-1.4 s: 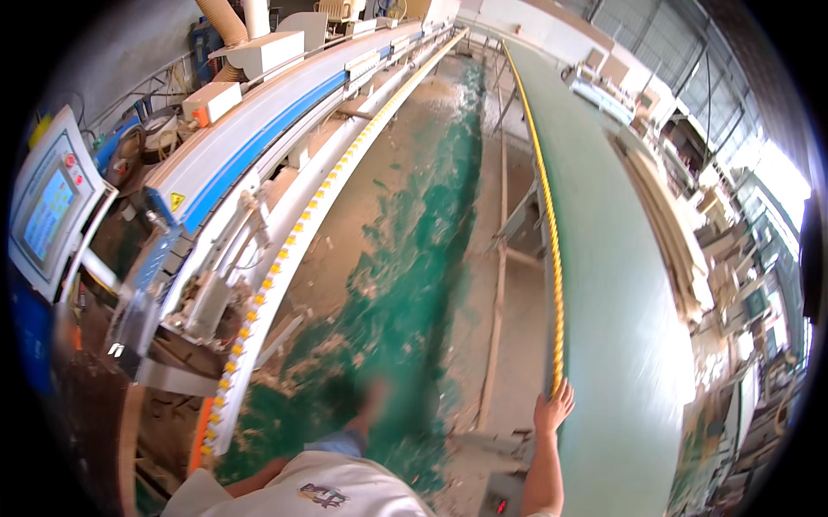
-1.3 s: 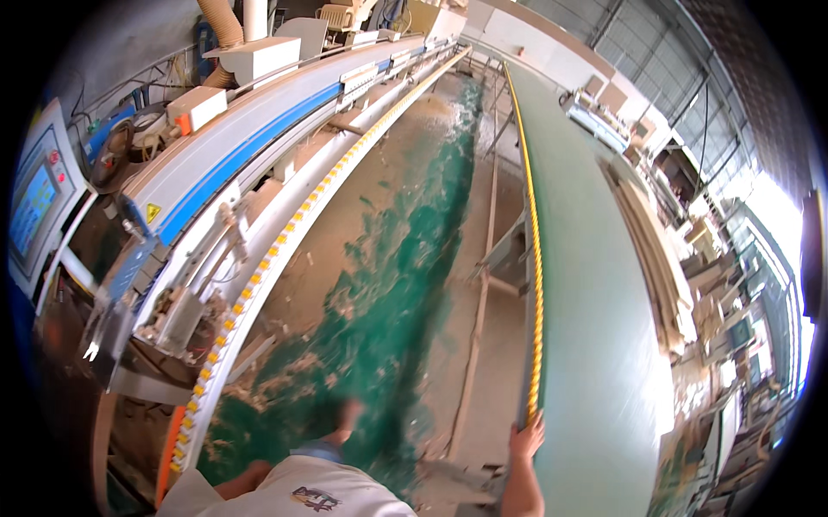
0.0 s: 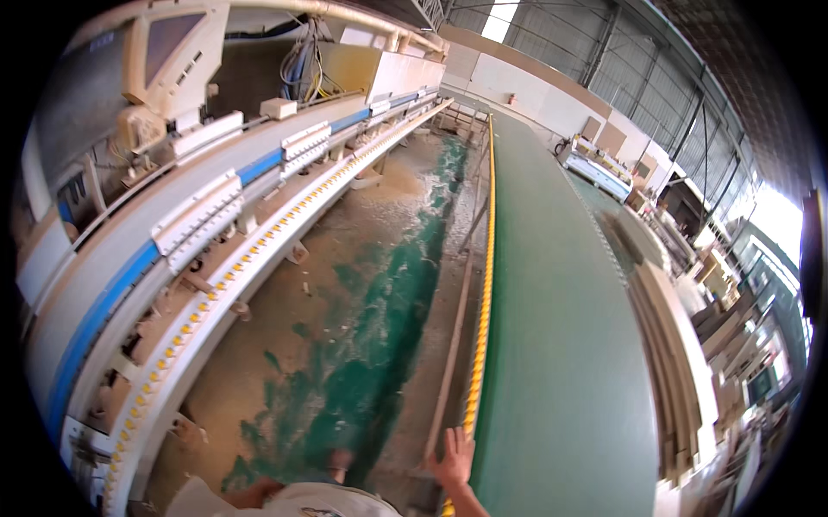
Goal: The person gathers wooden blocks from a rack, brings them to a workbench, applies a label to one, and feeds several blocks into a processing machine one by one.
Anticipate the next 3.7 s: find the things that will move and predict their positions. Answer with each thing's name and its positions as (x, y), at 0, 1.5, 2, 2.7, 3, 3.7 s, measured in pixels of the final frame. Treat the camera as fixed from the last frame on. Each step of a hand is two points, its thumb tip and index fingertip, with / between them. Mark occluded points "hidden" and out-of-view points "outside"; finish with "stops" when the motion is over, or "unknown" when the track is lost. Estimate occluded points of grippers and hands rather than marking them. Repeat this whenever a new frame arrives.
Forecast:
left hand: (286, 482)/(291, 486) (405, 223)/(399, 227) (431, 195)/(428, 198) (437, 157)/(434, 161) (440, 152)/(439, 154) (445, 128)/(444, 130)
right hand: (432, 456)/(449, 430) (487, 201)/(493, 193) (488, 172)/(493, 167) (492, 153)/(499, 151) (491, 143)/(497, 140) (493, 133)/(498, 130)

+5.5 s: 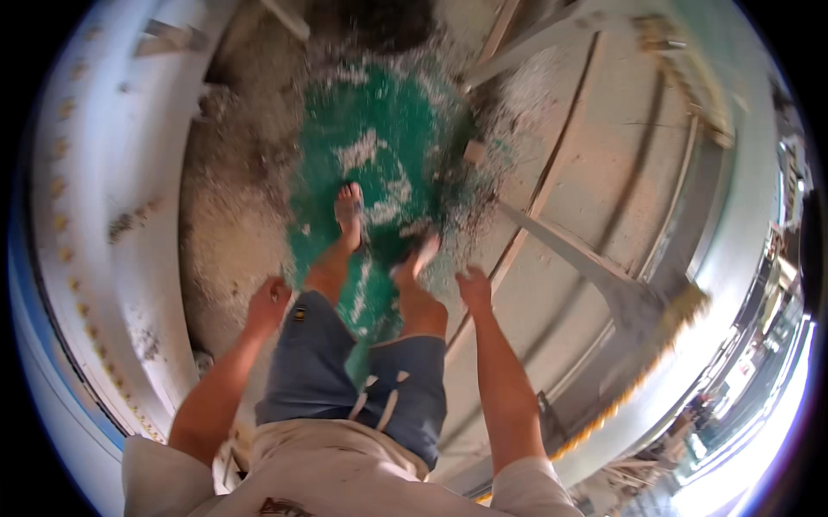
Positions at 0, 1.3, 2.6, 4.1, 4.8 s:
small stack of drilled wooden blocks: (474, 153) (470, 203) (463, 38) (389, 49) (217, 94)
left hand: (296, 285)/(291, 273) (529, 155)/(546, 174) outside outside (87, 54)/(139, 5)
right hand: (454, 267)/(465, 261) (646, 224)/(677, 215) (684, 57)/(701, 56) unknown

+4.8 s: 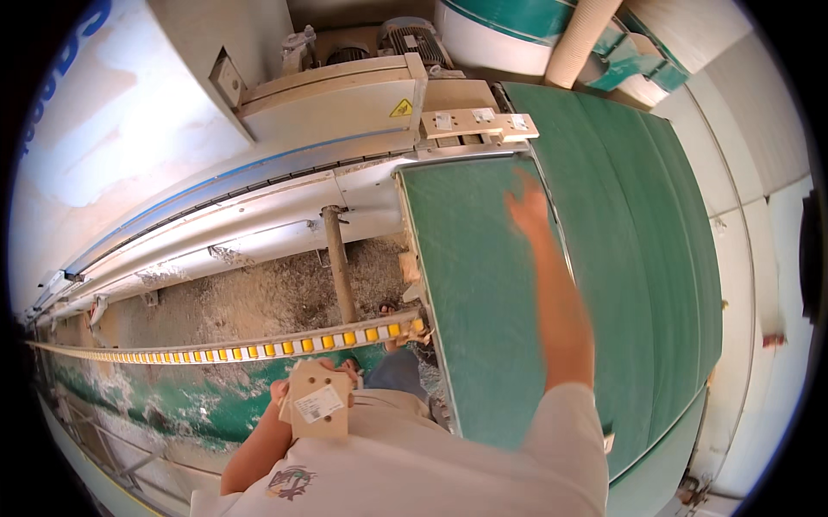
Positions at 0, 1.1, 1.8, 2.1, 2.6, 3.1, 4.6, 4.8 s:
small stack of drilled wooden blocks: (317, 401) (390, 341) (347, 341) (325, 349) (332, 416) (388, 491) outside outside
stack of labelled wooden blocks: (481, 124) (517, 118) (460, 156) (280, 337) (300, 475) outside outside outside
left hand: (283, 384)/(328, 363) (349, 335)/(395, 311) (307, 324)/(357, 298) (291, 328)/(338, 308) (318, 393)/(362, 406) (384, 482)/(413, 493) outside outside
right hand: (507, 193)/(516, 169) (523, 138)/(519, 112) (484, 181)/(469, 138) (378, 350)/(311, 279) (340, 482)/(294, 454) outside outside outside

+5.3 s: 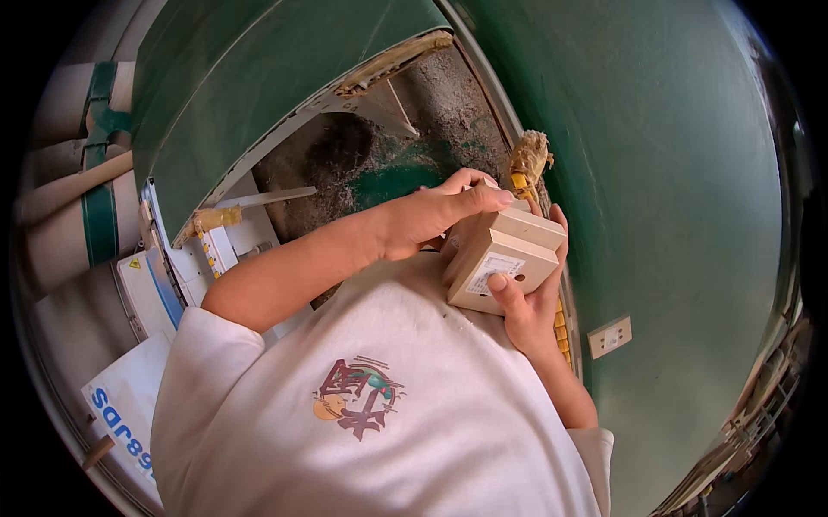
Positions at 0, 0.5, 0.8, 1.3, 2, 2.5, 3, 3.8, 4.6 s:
small stack of drilled wooden blocks: (476, 235) (508, 273) (501, 366) (478, 473) (495, 510) outside outside outside outside
stack of labelled wooden blocks: (508, 261) (507, 324) (479, 402) (452, 482) (480, 516) outside outside outside outside
left hand: (502, 193)/(498, 192) (515, 259)/(527, 251) (501, 366)/(520, 350) (490, 477)/(489, 465) (507, 516)/(499, 504) outside outside outside outside
right hand: (492, 276)/(553, 207) (499, 334)/(562, 305) (469, 414)/(523, 402) (442, 483)/(468, 485) outside/(472, 515) outside outside outside outside

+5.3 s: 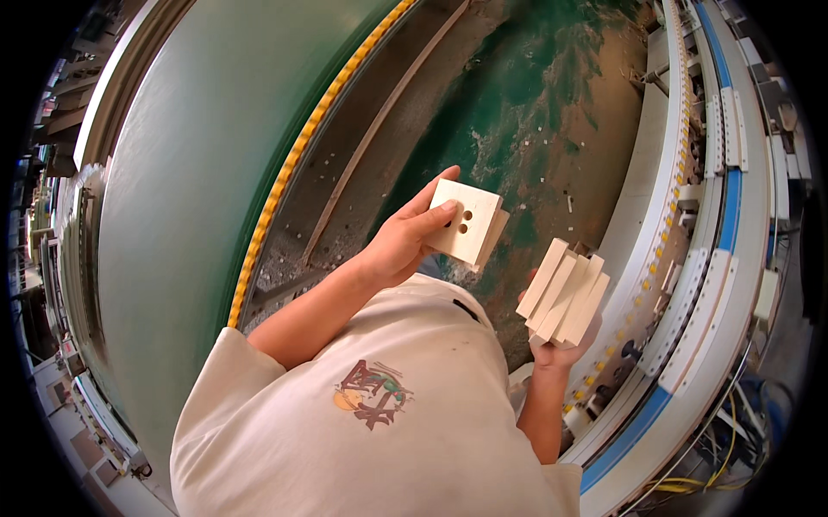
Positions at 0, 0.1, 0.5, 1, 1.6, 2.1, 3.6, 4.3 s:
small stack of drilled wooden blocks: (466, 224) (500, 156) (573, 22) outside outside outside outside outside
stack of labelled wooden blocks: (563, 293) (585, 241) (636, 122) (642, 14) outside outside outside outside
left hand: (454, 198)/(456, 171) (488, 131)/(485, 119) (566, 5)/(569, 13) outside outside outside outside outside
right hand: (592, 302)/(578, 270) (613, 257)/(599, 229) (659, 133)/(645, 117) (658, 20)/(647, 14) outside outside unknown

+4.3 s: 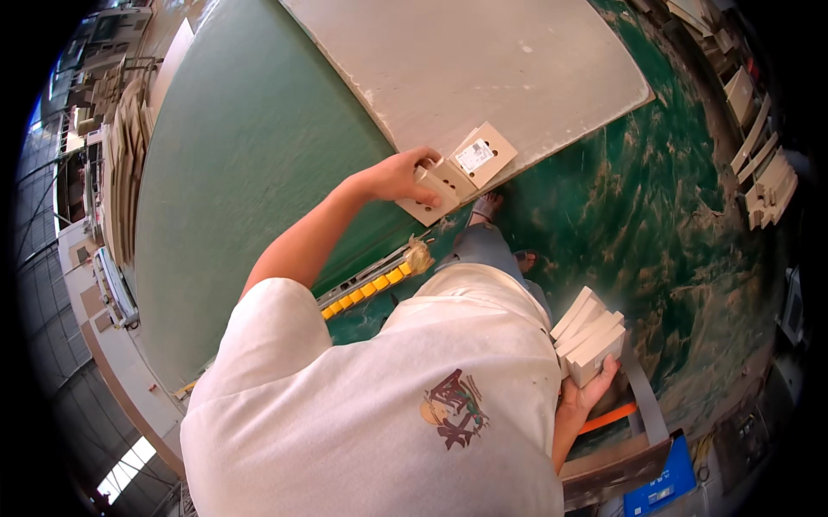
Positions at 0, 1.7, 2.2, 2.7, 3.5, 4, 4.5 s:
small stack of drilled wooden blocks: (436, 190) (578, 245) (609, 444) (599, 479) (601, 489) stops
stack of labelled wooden blocks: (587, 336) (598, 319) (576, 469) (547, 499) (557, 499) (561, 496) (563, 496)
left hand: (435, 203)/(438, 162) (593, 266)/(596, 237) (612, 461)/(619, 444) (598, 490)/(605, 480) (557, 499)/(564, 496) (561, 492)/(568, 485) (554, 502)/(556, 494)
right hand: (611, 355)/(604, 333) (607, 330)/(602, 305) (571, 478)/(576, 466) (546, 507)/(546, 501) (547, 500)/(546, 493) (530, 504)/(530, 497) (539, 505)/(540, 496)

